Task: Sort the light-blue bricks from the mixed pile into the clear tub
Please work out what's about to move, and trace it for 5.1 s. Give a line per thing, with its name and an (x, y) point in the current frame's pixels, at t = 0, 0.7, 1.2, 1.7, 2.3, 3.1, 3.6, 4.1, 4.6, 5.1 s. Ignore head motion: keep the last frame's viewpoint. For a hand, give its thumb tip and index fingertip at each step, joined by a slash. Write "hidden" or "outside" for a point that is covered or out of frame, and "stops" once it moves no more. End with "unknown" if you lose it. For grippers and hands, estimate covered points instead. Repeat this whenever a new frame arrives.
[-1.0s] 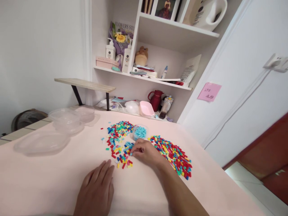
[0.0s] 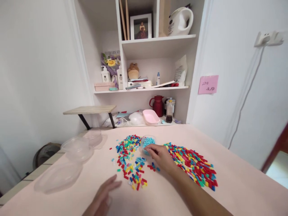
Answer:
light-blue brick: hidden hidden hidden hidden hidden hidden hidden (146, 161) (146, 154) (151, 137)
right hand: (147, 150)/(144, 153) (146, 149)/(143, 153) (149, 145)/(145, 149) (154, 140)/(150, 144) (153, 147)/(153, 152) (153, 160)/(146, 159) (151, 161)/(148, 158) (148, 164)/(146, 160) (149, 153)/(147, 155) (154, 137)/(150, 137)

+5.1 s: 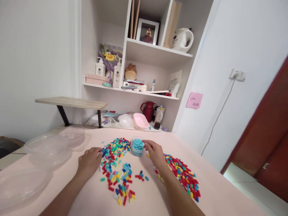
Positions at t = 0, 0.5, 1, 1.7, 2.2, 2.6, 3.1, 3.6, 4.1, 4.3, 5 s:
light-blue brick: hidden (125, 166) (129, 163) (139, 146) hidden hidden hidden hidden hidden hidden hidden
light-blue brick: hidden hidden hidden hidden hidden (131, 169) (133, 170) (138, 156) hidden hidden hidden
right hand: (146, 143)/(141, 143) (135, 168)/(124, 167) (136, 164)/(128, 162) (140, 148)/(138, 146) (141, 152)/(138, 152) (136, 173)/(130, 170) (137, 174)/(134, 173) (139, 158)/(137, 159) (134, 171)/(130, 170) (134, 164)/(132, 164) (135, 157)/(131, 158)

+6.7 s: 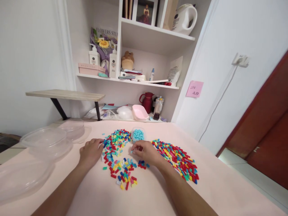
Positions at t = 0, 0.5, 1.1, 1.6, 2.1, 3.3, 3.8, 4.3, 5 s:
light-blue brick: (133, 151) (142, 135) hidden hidden hidden hidden hidden hidden hidden
light-blue brick: hidden hidden hidden hidden hidden (129, 158) (131, 153) (142, 134) hidden
right hand: (134, 153)/(132, 153) (141, 135)/(141, 138) (136, 151)/(133, 151) (137, 159)/(130, 158) (133, 158)/(130, 158) (131, 160)/(127, 158) (134, 153)/(131, 153) (143, 135)/(140, 137) (131, 163)/(128, 160)

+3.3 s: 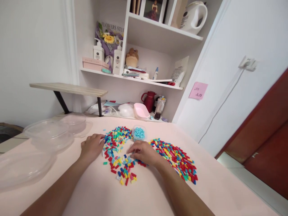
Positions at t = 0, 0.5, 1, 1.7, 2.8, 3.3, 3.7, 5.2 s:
light-blue brick: (129, 155) (132, 150) (143, 132) hidden hidden hidden hidden hidden
right hand: (131, 157)/(127, 155) (134, 150)/(131, 150) (144, 133)/(141, 135) (131, 160)/(128, 157) (132, 160)/(132, 156) (137, 143)/(135, 141) (132, 149)/(128, 149) (138, 139)/(137, 141)

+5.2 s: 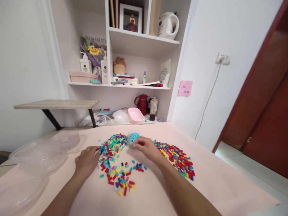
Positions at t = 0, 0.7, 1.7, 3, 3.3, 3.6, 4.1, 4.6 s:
light-blue brick: hidden hidden hidden hidden (125, 169) (128, 163) (133, 138) hidden
left hand: (97, 151)/(100, 149) (97, 151)/(100, 149) (102, 153)/(99, 150) (102, 154)/(98, 150) unknown
right hand: (133, 145)/(132, 147) (129, 168)/(126, 166) (124, 162)/(120, 161) (129, 165)/(128, 167) (126, 169)/(126, 169) (131, 164)/(128, 163) (134, 140)/(133, 141) (133, 144)/(129, 144)

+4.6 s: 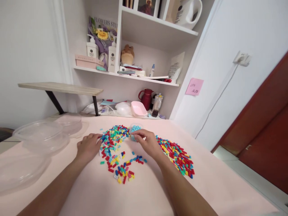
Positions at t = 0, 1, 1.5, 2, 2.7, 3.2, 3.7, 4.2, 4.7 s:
light-blue brick: hidden hidden hidden (118, 156) (120, 149) (131, 133) hidden hidden hidden
right hand: (136, 135)/(132, 135) (127, 157)/(114, 161) (130, 150)/(120, 153) (127, 159)/(117, 163) (127, 152)/(119, 154) (136, 139)/(129, 134) (113, 170)/(108, 169) (125, 154)/(121, 157) (125, 153)/(122, 156)

